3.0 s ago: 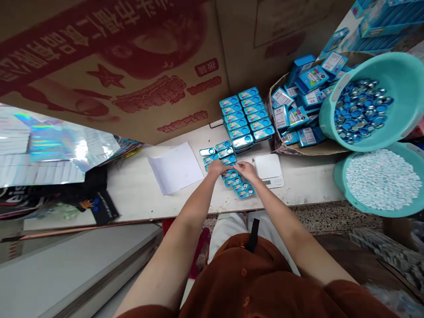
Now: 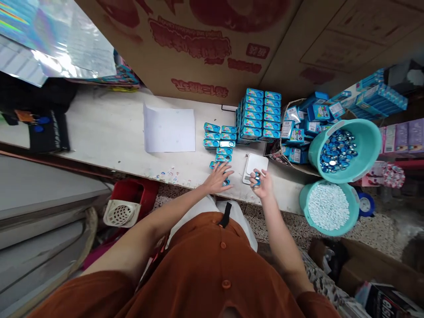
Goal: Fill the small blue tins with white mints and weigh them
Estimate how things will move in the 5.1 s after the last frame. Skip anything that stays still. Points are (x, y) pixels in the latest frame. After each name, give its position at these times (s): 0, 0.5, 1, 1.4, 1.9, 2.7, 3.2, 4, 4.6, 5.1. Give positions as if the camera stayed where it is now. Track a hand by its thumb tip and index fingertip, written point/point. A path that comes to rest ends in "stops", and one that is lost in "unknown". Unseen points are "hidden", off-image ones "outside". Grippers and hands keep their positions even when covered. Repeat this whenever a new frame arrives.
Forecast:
handful of blue tin lids: (256, 178) (238, 191) (234, 195) (229, 194) (227, 194) hidden hidden hidden hidden (223, 185)
left hand: (233, 185)/(234, 173) (234, 182)/(232, 184) (234, 190)/(232, 182) (226, 191)/(233, 185) (223, 195)/(228, 193) (227, 158)/(228, 157) (228, 158)/(228, 147) (228, 157)/(231, 133) (229, 158)/(231, 135) (219, 182)/(228, 177)
right hand: (262, 168)/(258, 172) (236, 182)/(236, 180) (234, 180)/(233, 182) (233, 179)/(228, 186) (228, 180)/(223, 190) (229, 190)/(228, 190) (227, 186)/(224, 189) (227, 159)/(228, 160) (234, 161)/(230, 165) (225, 173)/(223, 177)

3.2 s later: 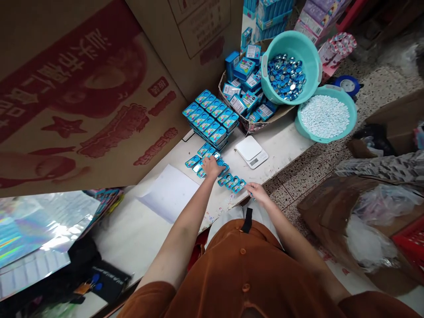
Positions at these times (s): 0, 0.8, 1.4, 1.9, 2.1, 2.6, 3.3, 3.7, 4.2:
handful of blue tin lids: hidden hidden hidden (240, 188) (238, 194) (243, 191) (258, 189) (269, 193) (298, 192)
left hand: (225, 166)/(216, 160) (224, 165)/(208, 149) (225, 165)/(209, 151) (236, 189)/(237, 180) (235, 195)/(237, 186) (229, 197)/(231, 192) (216, 206)/(218, 203) (218, 208)/(220, 205) (235, 203)/(235, 202)
right hand: (244, 185)/(245, 189) (225, 167)/(227, 167) (230, 164)/(231, 169) (232, 180)/(234, 183) (232, 182)/(235, 189) (237, 180)/(237, 187) (251, 173)/(255, 183) (263, 177)/(269, 188) (295, 179)/(298, 187)

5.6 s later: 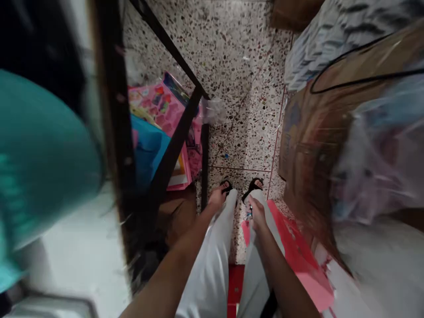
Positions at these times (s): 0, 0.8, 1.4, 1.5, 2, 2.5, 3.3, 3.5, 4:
handful of blue tin lids: (250, 212) (248, 185) (255, 230) (257, 244) outside outside outside outside outside
small blue tin lid: (226, 157) hidden hidden hidden hidden outside outside hidden hidden
left hand: (224, 193)/(224, 190) (232, 158)/(232, 154) (228, 232)/(227, 227) unknown
right hand: (249, 197)/(250, 206) (240, 181)/(244, 189) unknown

